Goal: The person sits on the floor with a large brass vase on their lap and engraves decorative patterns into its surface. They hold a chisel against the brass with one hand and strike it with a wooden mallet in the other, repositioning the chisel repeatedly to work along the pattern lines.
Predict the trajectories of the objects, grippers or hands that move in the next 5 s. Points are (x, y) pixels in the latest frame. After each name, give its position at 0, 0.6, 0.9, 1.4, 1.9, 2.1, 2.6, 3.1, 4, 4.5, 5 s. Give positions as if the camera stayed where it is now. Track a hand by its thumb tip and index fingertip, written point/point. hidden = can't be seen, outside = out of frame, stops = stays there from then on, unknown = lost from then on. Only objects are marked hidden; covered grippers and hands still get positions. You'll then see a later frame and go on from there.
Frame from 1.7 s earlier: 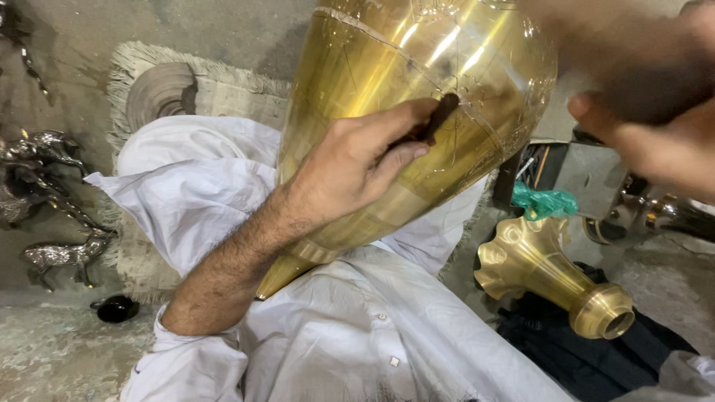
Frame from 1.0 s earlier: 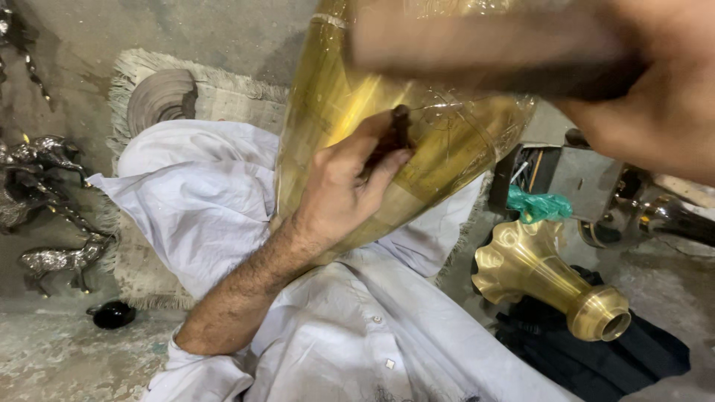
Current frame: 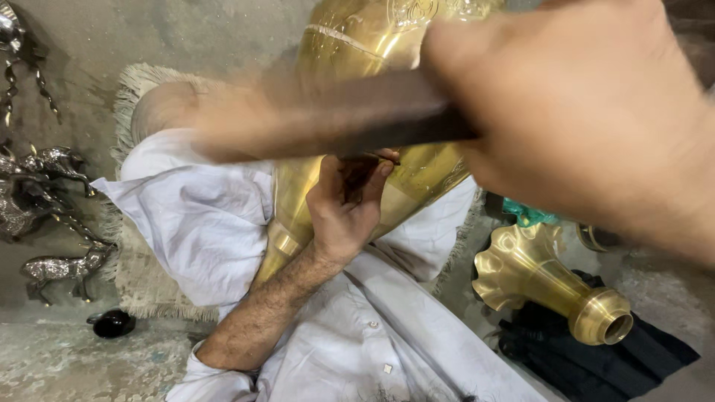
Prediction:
large brass vase: (380, 117) (380, 117) (380, 117) (380, 117) (380, 117) (380, 117) (380, 117) (432, 141) (444, 137) stops
small metal chisel: (374, 157) hidden hidden hidden hidden hidden (322, 114) (298, 119) (433, 109) (428, 109) (426, 108)
flat wooden mallet: (380, 112) (385, 118) (330, 125) (447, 72) (438, 58) (453, 58) (491, 210) (448, 204) (537, 142) hidden hidden
left hand: (385, 167)/(369, 157) (375, 157)/(365, 142) (370, 161)/(362, 148) (365, 143)/(357, 138) (366, 132)/(357, 124) (362, 113)/(351, 103) (338, 126)/(322, 100) (317, 135)/(299, 107) (444, 123)/(433, 99) (440, 121)/(424, 97) (437, 119)/(423, 98)
right hand: (468, 94)/(470, 70) (394, 102)/(403, 79) (384, 112)/(377, 83) (398, 86)/(418, 68) (387, 64)/(402, 53) (428, 62)/(437, 54) (446, 195)/(464, 192) (427, 193)/(433, 184) (507, 178)/(522, 161) unknown

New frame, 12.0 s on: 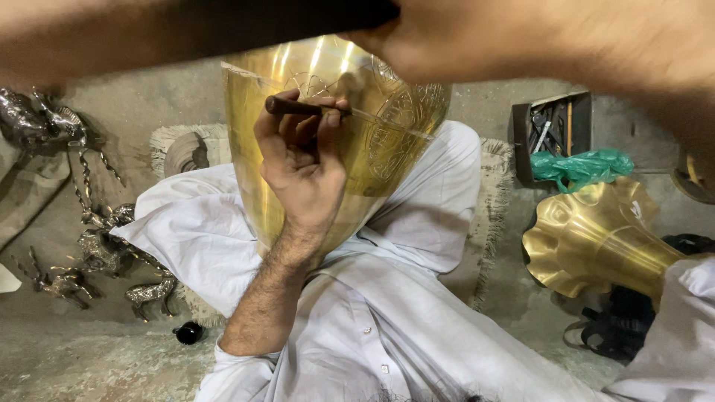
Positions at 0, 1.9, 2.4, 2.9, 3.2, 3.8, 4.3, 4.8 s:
small metal chisel: (306, 108) (333, 101) (353, 88) (392, 82) (413, 76) (432, 90) (436, 101) (438, 105)
flat wooden mallet: hidden hidden hidden hidden (588, 35) (505, 62) (518, 84) (536, 92)
left hand: (331, 118)/(296, 99) (349, 117)/(320, 85) (360, 115)/(346, 74) (385, 113)/(390, 54) (398, 111)/(416, 54) (411, 119)/(440, 67) (416, 126)/(443, 83) (416, 131)/(447, 87)

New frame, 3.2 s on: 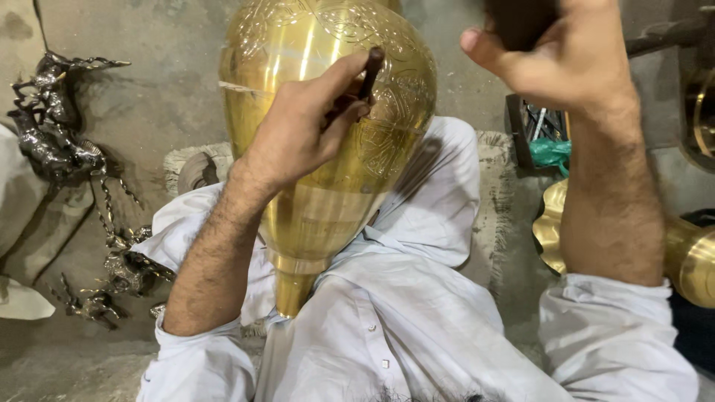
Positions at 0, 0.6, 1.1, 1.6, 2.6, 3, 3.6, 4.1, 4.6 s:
small metal chisel: (370, 75) (389, 86) (395, 95) (398, 99) (399, 117) (403, 123) (403, 130) (402, 142) (402, 141)
flat wooden mallet: (520, 20) (460, 54) (478, 73) (494, 79) (563, 96) (502, 115) (496, 132) (473, 146) (509, 144)
left hand: (362, 108)/(369, 55) (375, 114)/(392, 64) (380, 120)/(398, 79) (382, 125)/(402, 82) (381, 138)/(408, 101) (384, 145)/(418, 109) (380, 151)/(416, 115) (381, 158)/(413, 131) (380, 159)/(413, 134)
right hand: (469, 52)/(486, 26) (485, 87)/(506, 59) (482, 98)/(499, 82) (482, 108)/(503, 90) (475, 118)/(496, 103) (469, 129)/(492, 115) (469, 145)/(492, 129) (470, 154)/(493, 139) (473, 159)/(495, 146)

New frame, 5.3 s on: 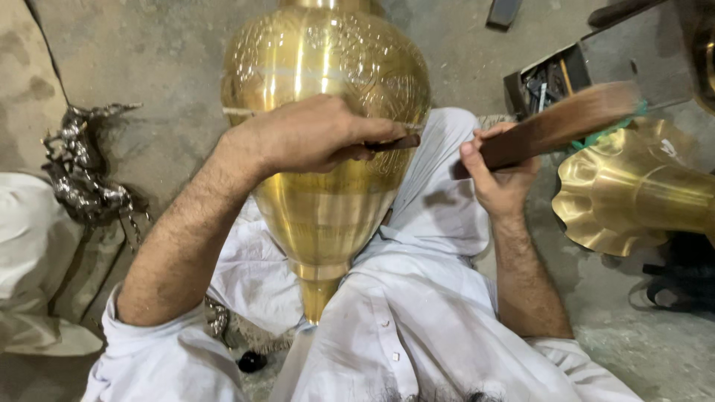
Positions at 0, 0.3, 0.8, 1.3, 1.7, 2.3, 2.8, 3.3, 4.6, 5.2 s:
small metal chisel: (393, 144) (385, 157) (288, 141) (301, 141) (301, 145) hidden hidden (274, 145) (377, 135) (387, 160)
flat wooden mallet: (547, 128) (448, 161) (439, 100) (329, 26) (298, 85) (344, 81) (344, 130) (453, 133) (471, 111) (451, 156)
left hand: (361, 153)/(408, 133) (356, 150)/(400, 144) (306, 153)/(285, 131) (310, 158)/(285, 130) (313, 156)/(291, 134) (317, 165)/(300, 154) (329, 178)/(300, 161) (292, 155)/(270, 133) (359, 153)/(376, 128) (358, 157)/(396, 145)
right hand: (453, 141)/(477, 127) (450, 148)/(470, 139) (426, 133)/(440, 109) (386, 77)/(384, 22) (353, 71)/(324, 45) (327, 99)/(309, 86) (296, 131)/(295, 111) (408, 149)/(422, 123) (448, 142)/(468, 123) (428, 156)/(447, 147)

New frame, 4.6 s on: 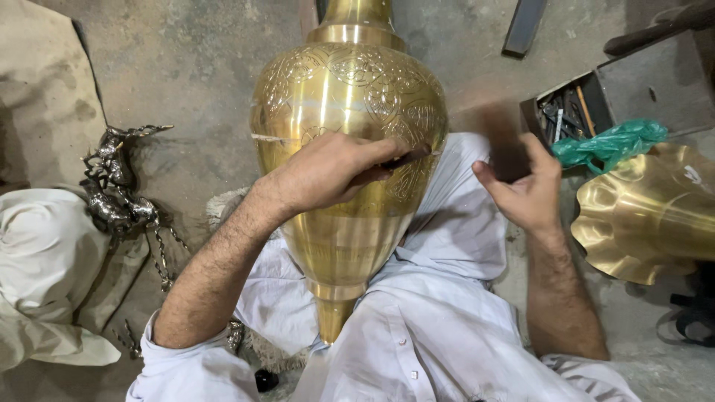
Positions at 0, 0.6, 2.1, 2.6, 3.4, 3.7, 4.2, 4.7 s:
small metal chisel: (404, 159) (414, 184) (399, 144) (396, 149) (371, 135) (218, 162) (233, 201) (226, 210)
flat wooden mallet: (497, 136) (476, 180) (471, 128) (566, 99) (504, 130) (485, 164) (481, 153) (477, 158)
left hand: (386, 176)/(404, 152) (385, 180)/(422, 169) (386, 164)/(399, 140) (386, 168)/(399, 140) (368, 158)/(385, 135) (243, 169)/(224, 152) (250, 208)/(232, 194) (243, 214)/(226, 201)
right hand: (474, 166)/(494, 148) (453, 179)/(472, 171) (480, 158)/(492, 139) (488, 159)/(504, 145) (468, 165)/(483, 148) (451, 163)/(460, 159) (446, 156)/(452, 161) (442, 159)/(450, 163)

